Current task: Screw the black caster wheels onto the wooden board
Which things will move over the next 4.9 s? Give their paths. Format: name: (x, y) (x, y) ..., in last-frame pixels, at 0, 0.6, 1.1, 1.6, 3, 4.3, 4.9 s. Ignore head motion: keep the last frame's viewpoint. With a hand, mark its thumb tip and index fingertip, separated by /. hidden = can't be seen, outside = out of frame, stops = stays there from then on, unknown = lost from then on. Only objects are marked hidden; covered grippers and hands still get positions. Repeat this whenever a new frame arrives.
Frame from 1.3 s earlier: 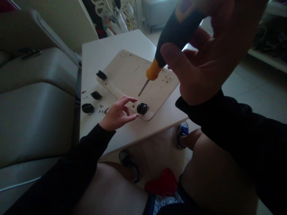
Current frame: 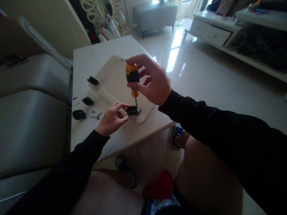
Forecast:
orange and black screwdriver: (134, 84) (133, 84) (133, 83) (134, 83) (130, 83) (127, 80) (130, 79)
black caster wheel: (132, 110) (139, 110) (141, 110) (141, 110) (145, 111) (145, 110) (149, 110)
left hand: (131, 116)/(130, 109) (133, 117)/(129, 111) (134, 117)/(129, 111) (134, 117)/(129, 111) (139, 117)/(133, 110) (136, 118)/(132, 111) (135, 119)/(133, 111)
right hand: (131, 86)/(125, 63) (129, 84)/(121, 63) (127, 83)/(121, 65) (131, 82)/(122, 65) (128, 78)/(117, 66) (125, 72)/(108, 66) (132, 70)/(112, 51)

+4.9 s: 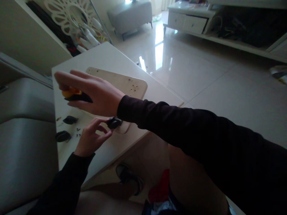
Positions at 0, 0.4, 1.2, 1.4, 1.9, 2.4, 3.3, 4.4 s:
right hand: (80, 89)/(54, 76) (81, 101)/(51, 78) (82, 91)/(67, 72) (82, 94)/(65, 75) (77, 102)/(58, 89) (80, 99)/(57, 81) (77, 104)/(53, 102) (73, 89)/(60, 86)

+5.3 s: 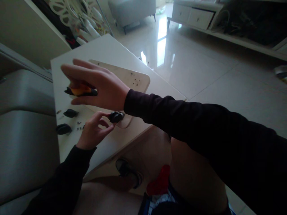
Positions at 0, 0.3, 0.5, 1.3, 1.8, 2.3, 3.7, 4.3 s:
right hand: (71, 88)/(63, 71) (73, 93)/(56, 80) (76, 81)/(60, 73) (77, 81)/(62, 78) (75, 83)/(61, 84) (77, 96)/(70, 94) (74, 102)/(76, 99) (79, 92)/(66, 93)

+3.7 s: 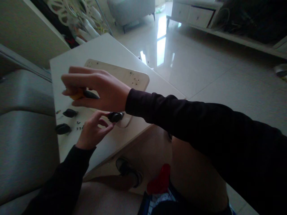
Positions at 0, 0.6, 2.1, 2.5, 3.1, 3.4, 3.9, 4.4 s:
orange and black screwdriver: (89, 95) (89, 96) (92, 95) (90, 97) (90, 99) (94, 78) (100, 87) (118, 101)
right hand: (73, 102)/(75, 98) (78, 91)/(65, 93) (80, 94)/(72, 89) (77, 91)/(65, 94) (77, 108)/(73, 108) (72, 72)/(78, 58) (81, 74)/(86, 71) (109, 103)/(110, 92)

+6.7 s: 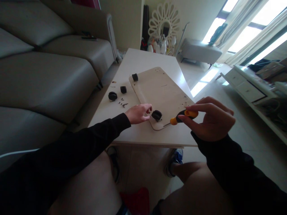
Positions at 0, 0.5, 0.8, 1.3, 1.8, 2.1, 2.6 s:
left hand: (150, 117)/(152, 112) (150, 121)/(152, 120) (149, 121)/(159, 111) (149, 121)/(157, 113) (146, 117)/(149, 115) (124, 97)/(125, 97) (120, 103)/(121, 101)
right hand: (178, 115)/(186, 110) (177, 118)/(184, 112) (176, 118)/(182, 113) (176, 117)/(182, 113) (175, 119)/(181, 114) (175, 119)/(182, 115) (175, 119)/(183, 116)

